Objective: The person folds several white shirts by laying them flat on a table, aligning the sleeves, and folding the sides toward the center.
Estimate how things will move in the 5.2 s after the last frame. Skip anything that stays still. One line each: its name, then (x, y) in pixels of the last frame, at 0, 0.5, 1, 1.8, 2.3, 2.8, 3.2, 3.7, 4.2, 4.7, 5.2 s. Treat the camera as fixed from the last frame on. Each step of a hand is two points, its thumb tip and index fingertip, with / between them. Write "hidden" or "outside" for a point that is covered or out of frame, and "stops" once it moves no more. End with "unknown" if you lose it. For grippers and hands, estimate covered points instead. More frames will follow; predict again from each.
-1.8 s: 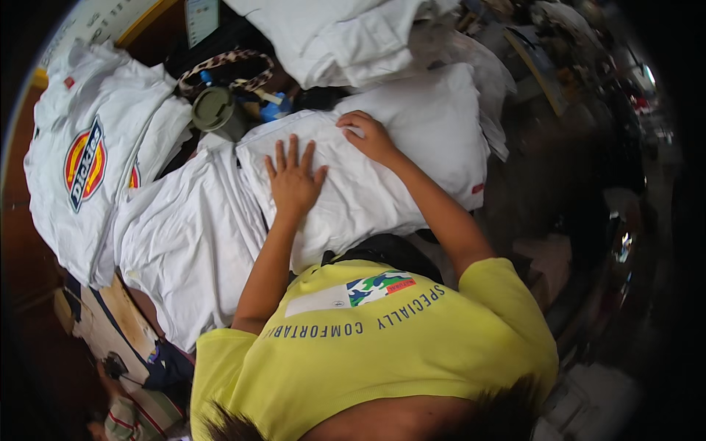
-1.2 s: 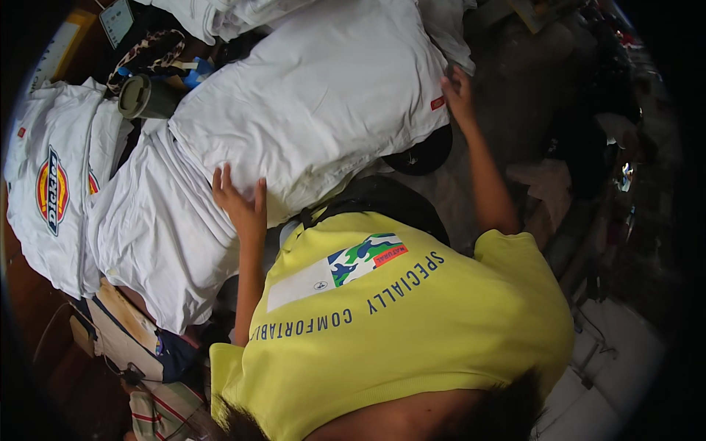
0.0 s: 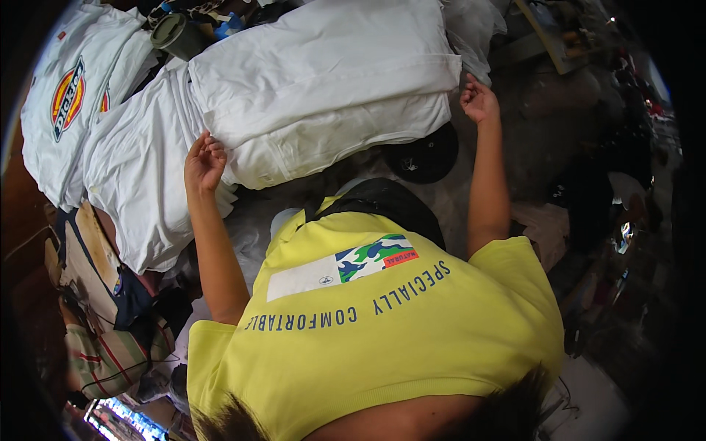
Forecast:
white T-shirt with small red tag: (325, 86) (320, 77) (292, 66) stops
white Dickies logo T-shirt: outside outside outside outside (257, 107) (265, 179) (170, 232) (156, 262) (113, 254) (157, 190) (160, 176)
left hand: (202, 136)/(207, 131) (210, 123)/(212, 122) (228, 193)/(226, 184) (233, 152)/(232, 145) (205, 91)/(214, 81) (220, 163)/(201, 127) (131, 274)/(104, 258) (124, 317)/(124, 314) (94, 170)/(80, 157) (163, 232)/(148, 233) (114, 224)/(112, 235)
right hand: (474, 81)/(466, 75) (455, 70)/(454, 62) (471, 90)/(469, 83) outside (421, 153)/(413, 138) (225, 185)/(152, 163) (185, 119)/(170, 119) (154, 218)/(128, 232) (225, 281)/(227, 269) (167, 110)/(166, 107) (151, 91)/(158, 79)

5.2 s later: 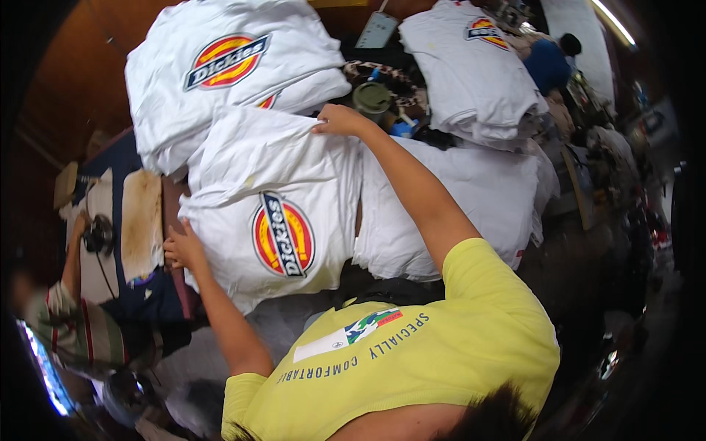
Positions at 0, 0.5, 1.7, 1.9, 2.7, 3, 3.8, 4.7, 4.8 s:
white Dickies logo T-shirt: (276, 215) (285, 207) (289, 221) stops
white Dickies logo T-shirt: (469, 61) (469, 61) (423, 189) (419, 212) (294, 255) outside outside (279, 423) (296, 428)
left hand: (187, 221)/(174, 228) (191, 173)/(182, 180) (466, 205)/(460, 184) (462, 258)/(449, 225) (337, 319)/(276, 236) outside outside outside outside
right hand: (315, 133)/(323, 127) (363, 120)/(367, 113) (519, 257)/(520, 195) (472, 220)/(462, 200) (421, 171)/(402, 148) (362, 131)/(352, 125) (298, 346)/(299, 346) (280, 219)/(244, 206) (284, 215)/(238, 203)

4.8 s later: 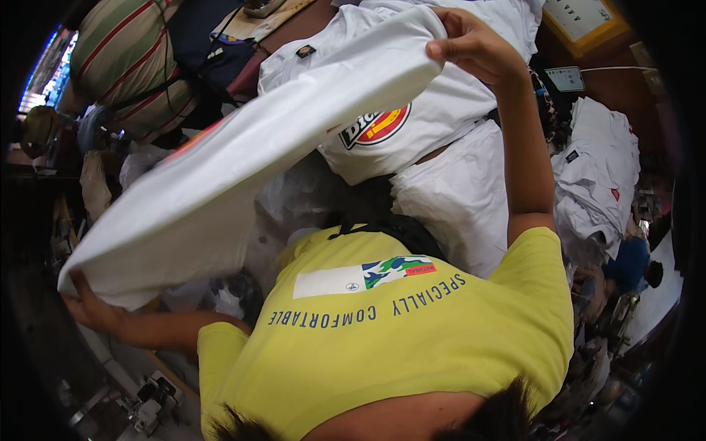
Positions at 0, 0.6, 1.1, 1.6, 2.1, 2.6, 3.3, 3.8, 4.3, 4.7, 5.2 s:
white Dickies logo T-shirt: (243, 160) (216, 50) hidden hidden hidden hidden hidden hidden hidden hidden hidden
smartphone: (564, 79) (564, 79) (564, 79) (564, 79) (569, 85) (582, 90) (536, 169) (529, 175) (538, 167) (541, 154) (548, 145)
left hand: (73, 261)/(68, 256) (78, 211)/(69, 205) (321, 202)/(323, 183) (415, 126)/(422, 115) (415, 121)/(419, 112) (415, 120)/(419, 111) (507, 184)/(512, 164) (501, 188)/(511, 173) (560, 109)/(560, 104) (555, 82)/(558, 80) (549, 76)/(555, 73)

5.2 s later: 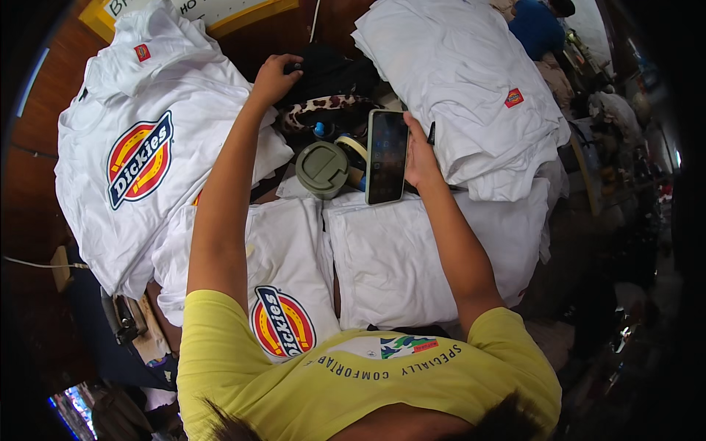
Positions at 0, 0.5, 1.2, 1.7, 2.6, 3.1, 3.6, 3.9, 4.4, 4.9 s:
smartphone: (386, 157) (376, 150) (370, 115) (334, 46) (295, 57) (312, 71) hidden hidden hidden hidden
black and leopard-print bag: (325, 94) (307, 80) (320, 89) (313, 97) (315, 97) (320, 98) (322, 79) (307, 74) (435, 237) (509, 372)
green lidded tumbler: (322, 169) (322, 169) (322, 169) (322, 169) (322, 169) (322, 169) (322, 169) (331, 165) (325, 159) (294, 195)
left hand: (299, 73)/(298, 58) (363, 110)/(356, 95) (345, 69)/(349, 73) (300, 29)/(307, 32) (271, 33)/(267, 31) (282, 39)/(279, 38) (297, 77)/(286, 66) (349, 184)/(325, 133) (340, 169)/(317, 126) (317, 203)/(270, 168)
right hand: (405, 118)/(387, 123) (389, 118)/(379, 119) (369, 105)/(383, 94) (329, 79)/(364, 42) (324, 68)/(313, 55) (375, 113)/(361, 93) (341, 58)/(340, 45) (340, 33)/(341, 27) (578, 54)/(580, 30) (569, 366)/(574, 354)

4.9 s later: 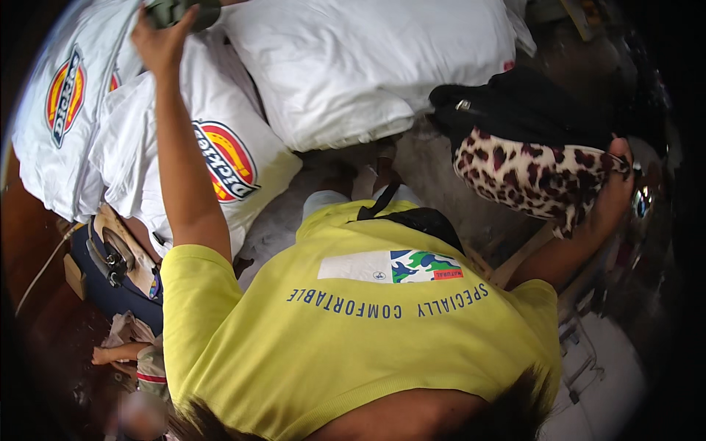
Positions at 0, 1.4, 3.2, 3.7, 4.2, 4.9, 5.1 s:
white T-shirt with red tag and black label: outside outside outside outside hidden (298, 132) (298, 149)
black and leopard-print bag: (527, 149) (396, 105) hidden hidden hidden hidden hidden
green lidded tumbler: (182, 13) (395, 62) hidden hidden hidden hidden hidden
left hand: (201, 6)/(151, 2) (391, 69)/(385, 52) unknown
right hand: (614, 150)/(613, 135) (405, 114)/(410, 105) unknown

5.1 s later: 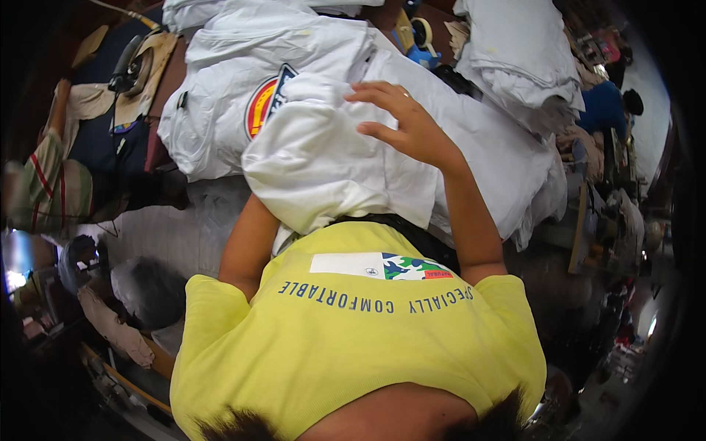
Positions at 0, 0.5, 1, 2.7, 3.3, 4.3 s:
white T-shirt with red tag and black label: (336, 160) (347, 145) (224, 92) (211, 159) (244, 89) (272, 73)
plain white T-shirt: (518, 50) (518, 50) (518, 50) (518, 50) (518, 50) (531, 38)
left hand: (301, 114)/(330, 115) (280, 120)/(230, 96) (175, 170)/(160, 164) (83, 304)/(88, 281) (259, 237)/(255, 227) (404, 127)/(410, 113)
right hand: (361, 129)/(351, 99) (287, 79)/(288, 58) outside outside outside (534, 32)/(548, 35)

